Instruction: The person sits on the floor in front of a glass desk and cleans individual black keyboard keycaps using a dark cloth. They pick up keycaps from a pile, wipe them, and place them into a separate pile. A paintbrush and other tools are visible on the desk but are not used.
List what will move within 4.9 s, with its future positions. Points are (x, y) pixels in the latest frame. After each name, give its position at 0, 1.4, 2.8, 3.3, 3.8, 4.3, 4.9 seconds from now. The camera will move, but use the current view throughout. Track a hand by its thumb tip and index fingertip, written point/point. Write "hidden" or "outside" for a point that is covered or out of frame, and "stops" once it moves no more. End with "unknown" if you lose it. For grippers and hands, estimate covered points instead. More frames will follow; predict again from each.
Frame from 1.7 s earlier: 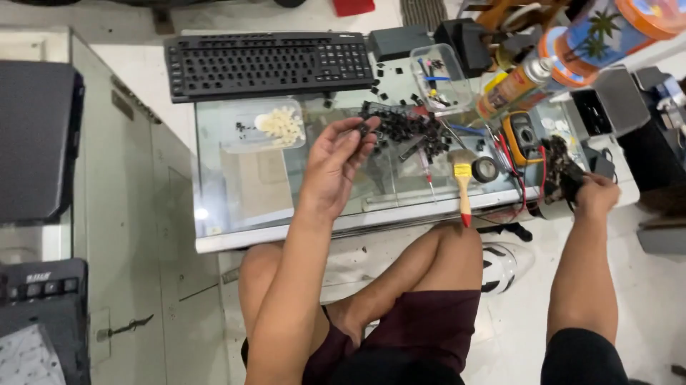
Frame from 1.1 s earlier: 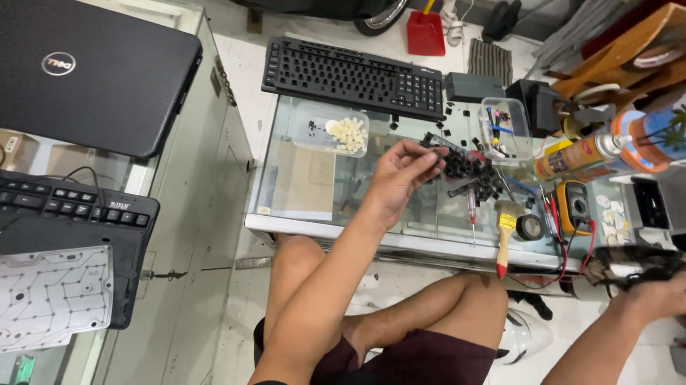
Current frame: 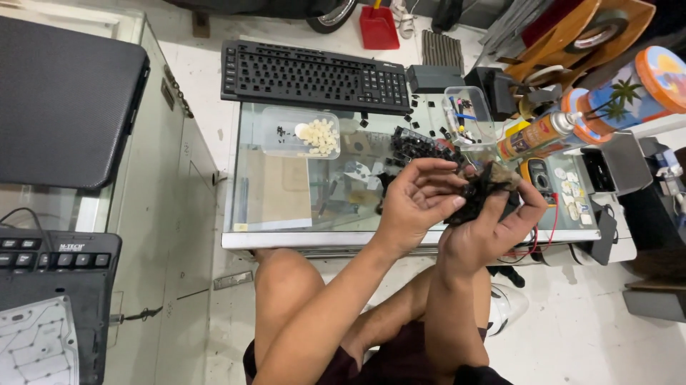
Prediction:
dark camouflage cloth: (482, 195) (380, 300) (410, 211) (414, 145) (410, 159) (389, 199) (381, 201)
small black keycap: hidden (263, 183) (269, 166) stops
small black keycap: hidden hidden (411, 141) (362, 144) (318, 148) (279, 151) (272, 152)
left hand: (463, 200)/(451, 164) (258, 181)/(268, 175) (403, 143)/(404, 139) (406, 143)/(407, 137) (408, 149)/(408, 137) (277, 153)/(284, 148) (262, 157)/(256, 152)
right hand: (508, 192)/(520, 184) (362, 254)/(357, 261) (445, 204)/(456, 201) (427, 130)/(434, 132) (419, 147)/(424, 145) (412, 179)/(414, 179) (403, 182)/(403, 183)

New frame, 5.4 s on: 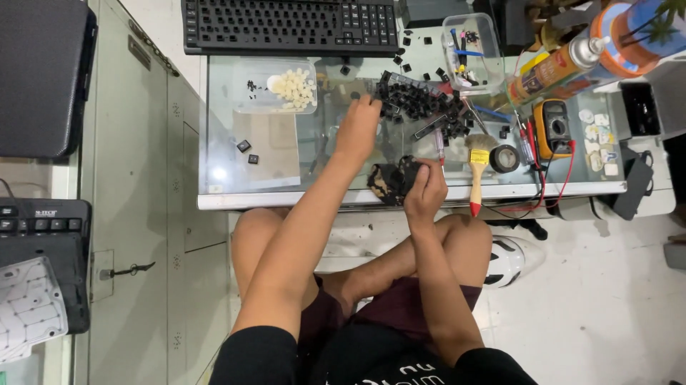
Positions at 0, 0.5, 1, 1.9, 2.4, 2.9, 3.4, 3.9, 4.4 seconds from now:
dark camouflage cloth: (392, 180) (389, 157) (397, 141) (378, 165) (374, 167) (373, 168) (385, 164) (382, 141) (384, 122)
small black keycap: hidden (402, 120) hidden hidden hidden (262, 132) stops
left hand: (375, 118)/(376, 108) (398, 120)/(396, 109) (401, 121)/(400, 106) (285, 126)/(289, 122) (276, 121)/(280, 117) (367, 119)/(370, 114) (378, 111)/(380, 104) (382, 130)/(379, 117) (374, 133)/(373, 122)
right hand: (429, 166)/(416, 161) (417, 129)/(428, 113) (428, 109)/(434, 102) (393, 145)/(394, 143) (391, 147)/(388, 144) (392, 149)/(389, 146) (421, 141)/(427, 136) (392, 116)/(400, 113) (391, 111)/(391, 107)

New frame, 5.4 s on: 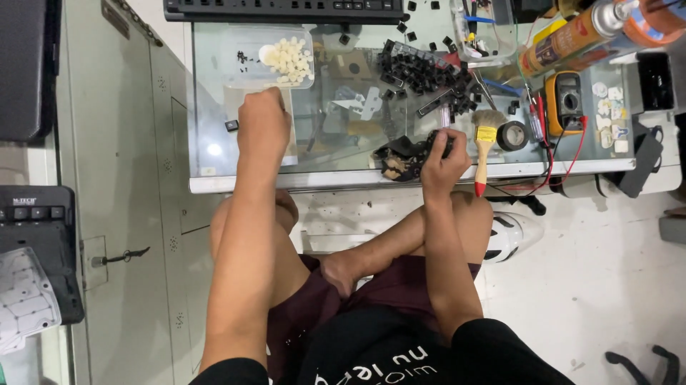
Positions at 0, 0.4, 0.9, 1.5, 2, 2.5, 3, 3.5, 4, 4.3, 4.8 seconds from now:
dark camouflage cloth: (406, 156) (404, 156) (401, 157) (357, 105) (360, 104) (304, 138) (283, 133) (401, 163) (395, 164) (393, 163) (405, 133)
small black keycap: (249, 115) (249, 115) (249, 115) (249, 115) (249, 115) (249, 115) (215, 115) (231, 115) stops
small black keycap: hidden hidden (264, 108) (264, 108) (264, 108) (264, 108) (224, 116) (238, 116) stops
small black keycap: hidden hidden hidden (353, 87) (271, 109) (196, 129) (198, 121) (226, 130) stops
small black keycap: hidden hidden hidden hidden hidden hidden hidden hidden hidden (361, 80) (409, 100)
left hand: (277, 117)/(279, 115) (278, 102)/(281, 93) (376, 102)/(376, 95) (360, 91)/(359, 80) (341, 97)/(342, 87) (195, 119)/(202, 118) (208, 132)/(198, 116) (353, 88)/(359, 71) (363, 86)/(367, 72) (365, 83)/(365, 77) (407, 104)/(404, 90)
right hand: (450, 130)/(442, 130) (449, 135)/(438, 133) (451, 148)/(435, 131) (362, 84)/(371, 71) (369, 83)/(370, 77) (269, 106)/(269, 97) (231, 110)/(230, 98) (454, 128)/(458, 124) (436, 136)/(438, 131) (435, 137)/(437, 131) (438, 108)/(446, 97)

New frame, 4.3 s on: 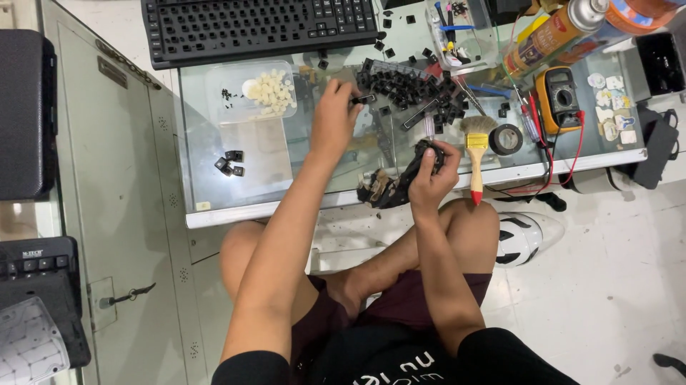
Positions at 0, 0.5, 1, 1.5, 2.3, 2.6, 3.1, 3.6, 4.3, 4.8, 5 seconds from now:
dark camouflage cloth: (394, 180) (400, 150) (401, 141) (385, 165) (378, 160) (376, 163) (374, 136) (385, 118) (393, 151) (387, 156) (399, 162)
small black keycap: (353, 101) (400, 118) (390, 127) (324, 134) (252, 141) stops
wide black keycap: (367, 98) (367, 98) (367, 98) (367, 98) (367, 98) (352, 103) (375, 107) (361, 103) (306, 126) (282, 141) (282, 141)
long black spacebar: (420, 113) (420, 113) (420, 113) (420, 113) (420, 113) (420, 113) (420, 113) (420, 113) (420, 113) (420, 113) (404, 113)
left hand: (358, 101)/(358, 96) (401, 120)/(396, 106) (389, 132)/(381, 117) (273, 140)/(272, 132) (347, 110)/(347, 91) (346, 111)/(349, 108) (373, 124)/(375, 103) (359, 118)/(362, 100) (296, 145)/(298, 136) (328, 133)/(325, 122) (397, 132)/(397, 116)
right hand: (435, 149)/(437, 143) (431, 123)/(439, 111) (440, 113)/(441, 101) (424, 136)/(415, 139) (420, 145)/(406, 144) (420, 146)/(406, 146) (385, 116)/(384, 110) (408, 85)/(408, 83) (444, 126)/(435, 137) (429, 158)/(417, 160) (428, 158)/(417, 160)

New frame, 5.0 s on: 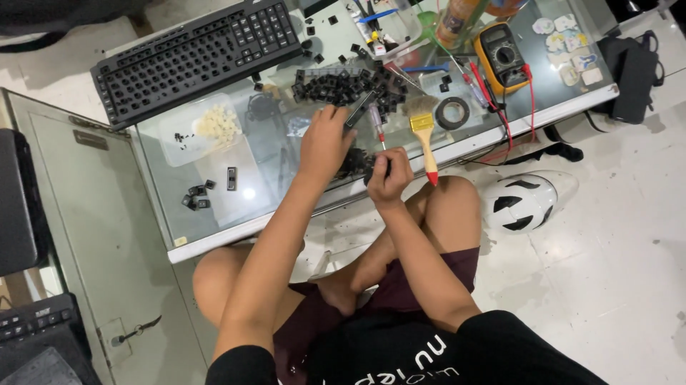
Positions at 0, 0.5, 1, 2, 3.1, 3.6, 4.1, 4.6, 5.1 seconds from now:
dark camouflage cloth: (358, 165) (354, 156) (339, 152) (340, 131) (378, 150) (406, 166) (406, 157) (478, 133) (456, 130)
long black spacebar: (359, 111) (328, 103) (344, 100) (348, 130) (254, 167) (261, 163) (249, 169) (238, 175) (238, 175)
left hand: (352, 134)/(347, 118) (322, 128)/(324, 115) (339, 135)/(340, 115) (353, 164)/(351, 128) (254, 172)/(247, 166) (253, 165)/(234, 160) (267, 162)/(266, 156) (287, 151)/(274, 136) (298, 149)/(284, 136)
right hand: (385, 155)/(378, 158) (394, 147)/(385, 148) (340, 140)/(345, 136) (343, 104)/(354, 98) (397, 134)/(402, 129) (413, 144)/(422, 141) (405, 145)/(413, 142) (487, 112)/(489, 113) (414, 112)/(413, 92)

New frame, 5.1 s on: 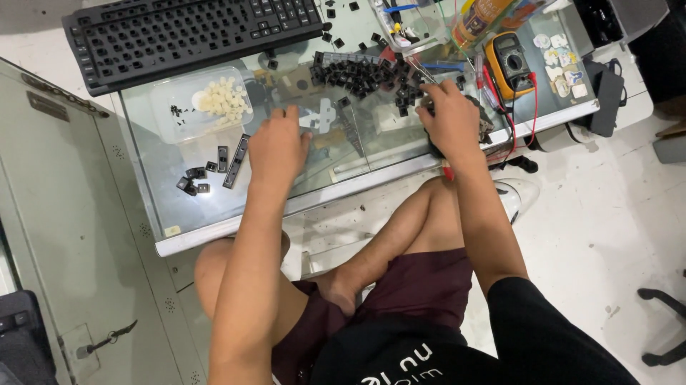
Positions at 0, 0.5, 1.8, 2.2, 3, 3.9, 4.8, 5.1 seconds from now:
dark camouflage cloth: (461, 128) (431, 134) (518, 194) (492, 183) (352, 157) (341, 160) (323, 171) (355, 158)
medium black keycap: hidden (413, 103) (315, 125) (339, 132) hidden (288, 153) (249, 162) (249, 162)
left hand: (306, 136)/(292, 121) (308, 137)/(297, 123) (328, 134)/(335, 123) (353, 142)/(351, 119) (351, 142)/(352, 129) (305, 163)/(298, 150) (317, 118)/(320, 109) (324, 126)/(325, 119)
right hand: (422, 109)/(423, 89) (411, 106)/(418, 94) (583, 142)/(578, 174) (529, 146)/(529, 143) (352, 141)/(362, 118) (355, 136)/(360, 132) (333, 152)/(339, 152) (376, 140)/(372, 138)

